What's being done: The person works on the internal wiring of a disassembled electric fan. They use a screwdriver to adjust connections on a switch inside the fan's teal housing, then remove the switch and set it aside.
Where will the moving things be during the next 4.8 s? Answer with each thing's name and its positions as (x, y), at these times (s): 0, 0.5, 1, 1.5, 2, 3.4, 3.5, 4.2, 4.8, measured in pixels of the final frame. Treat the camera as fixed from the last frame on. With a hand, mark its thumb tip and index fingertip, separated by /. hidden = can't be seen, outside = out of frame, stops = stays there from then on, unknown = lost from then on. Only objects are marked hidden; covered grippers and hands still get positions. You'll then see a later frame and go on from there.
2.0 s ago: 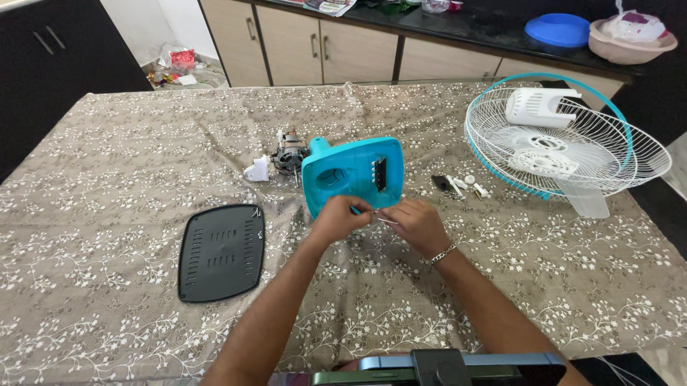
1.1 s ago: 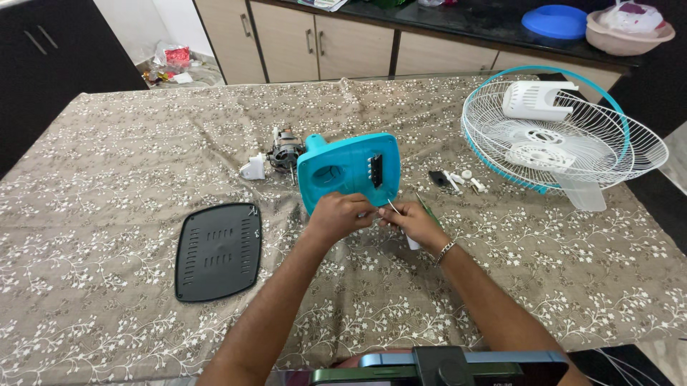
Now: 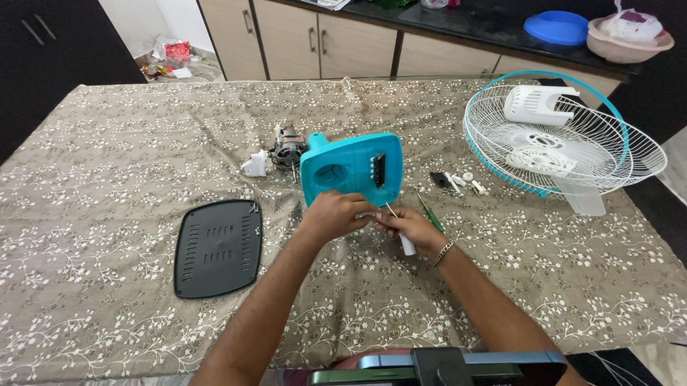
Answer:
white capacitor with wire leads: (407, 243) (392, 222) (384, 225) (386, 236) (396, 238) (398, 248) (399, 250) (390, 242) (393, 238)
left hand: (368, 220)/(370, 212) (363, 227)/(363, 223) (360, 228)/(366, 224) (351, 219)/(351, 226) (358, 214)/(358, 201) (361, 223)/(362, 208) (364, 222)/(363, 215) (364, 222)/(363, 216) (333, 189)/(333, 190)
right hand: (380, 218)/(377, 223) (375, 226)/(375, 223) (371, 231)/(373, 215) (378, 218)/(377, 209) (384, 209)/(378, 209) (374, 219)/(370, 221) (374, 217)/(372, 222) (371, 222)/(372, 215) (382, 211)/(381, 211)

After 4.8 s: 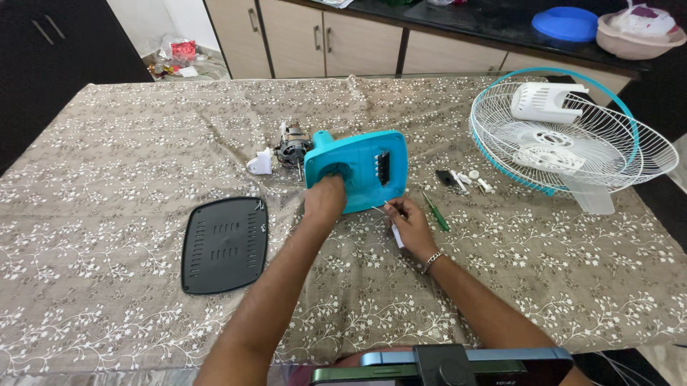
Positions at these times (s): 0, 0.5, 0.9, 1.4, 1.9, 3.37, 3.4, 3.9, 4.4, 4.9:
white capacitor with wire leads: (398, 236) (386, 229) (387, 228) (386, 228) (391, 236) (389, 239) (388, 239) (389, 238) (388, 240) (383, 234)
left hand: (339, 186)/(338, 187) (339, 185)/(337, 173) (339, 179)/(340, 178) (338, 180)/(339, 182) (349, 187)/(353, 184) (347, 182)/(345, 180) (346, 183)/(345, 181) (345, 185)/(340, 183) (345, 201)/(334, 192) (336, 212)/(323, 188)
right hand: (388, 209)/(387, 209) (375, 220)/(376, 219) (374, 223)/(373, 220) (374, 224)/(372, 222) (383, 211)/(376, 211) (379, 216)/(371, 215) (379, 216)/(371, 214) (379, 217)/(376, 217) stops

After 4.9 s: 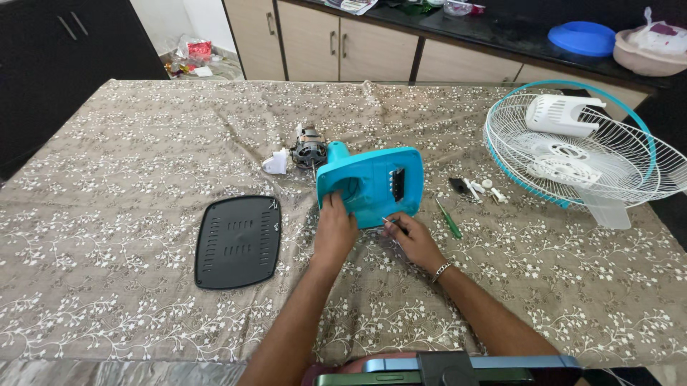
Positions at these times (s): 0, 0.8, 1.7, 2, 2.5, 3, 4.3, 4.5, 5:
white capacitor with wire leads: (396, 238) (394, 234) (394, 234) (409, 236) (414, 216) (419, 204) (422, 208) stops
left hand: (351, 214)/(339, 190) (345, 195)/(350, 190) (351, 189)/(354, 179) (351, 190)/(353, 179) (344, 186)/(348, 182) (352, 186)/(352, 180) (365, 209)/(370, 203) (380, 223)/(380, 214) (324, 179)/(304, 141)
right hand: (389, 225)/(386, 225) (388, 225)/(385, 226) (388, 227)/(386, 227) (404, 213)/(399, 213) (410, 202)/(409, 197) (415, 190)/(415, 186) (420, 185)/(420, 182) stops

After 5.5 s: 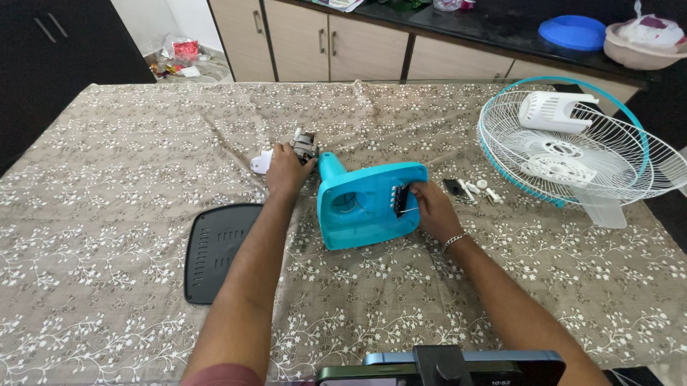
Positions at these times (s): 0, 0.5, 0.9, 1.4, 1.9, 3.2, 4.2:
left hand: (316, 162)/(288, 151) (322, 158)/(290, 138) (307, 158)/(298, 131) (353, 211)/(350, 212) (354, 219)/(344, 193) (347, 195)/(348, 197) (347, 205)/(363, 198)

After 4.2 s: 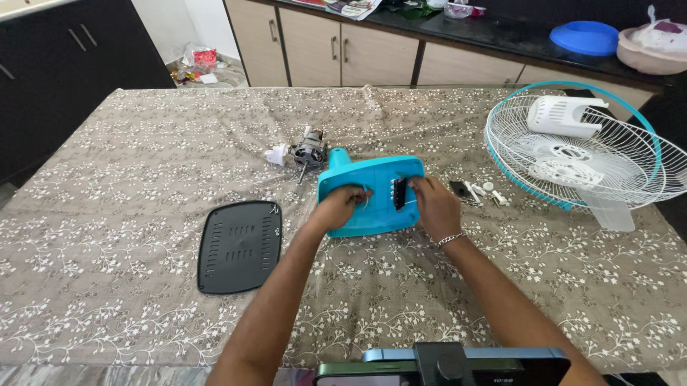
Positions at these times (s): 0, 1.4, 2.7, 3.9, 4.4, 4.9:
white capacitor with wire leads: (416, 205) (388, 237) (378, 233) (379, 234) (375, 229) (372, 226)
left hand: (353, 201)/(370, 194) (344, 198)/(345, 189) (347, 203)/(337, 193) (348, 203)/(336, 198) (350, 202)/(338, 203) (352, 207)/(339, 204)
right hand: (413, 188)/(411, 183) (376, 207)/(368, 207) (362, 201)/(360, 199) (358, 202)/(352, 196) (356, 209)/(351, 200) (364, 207)/(357, 198)

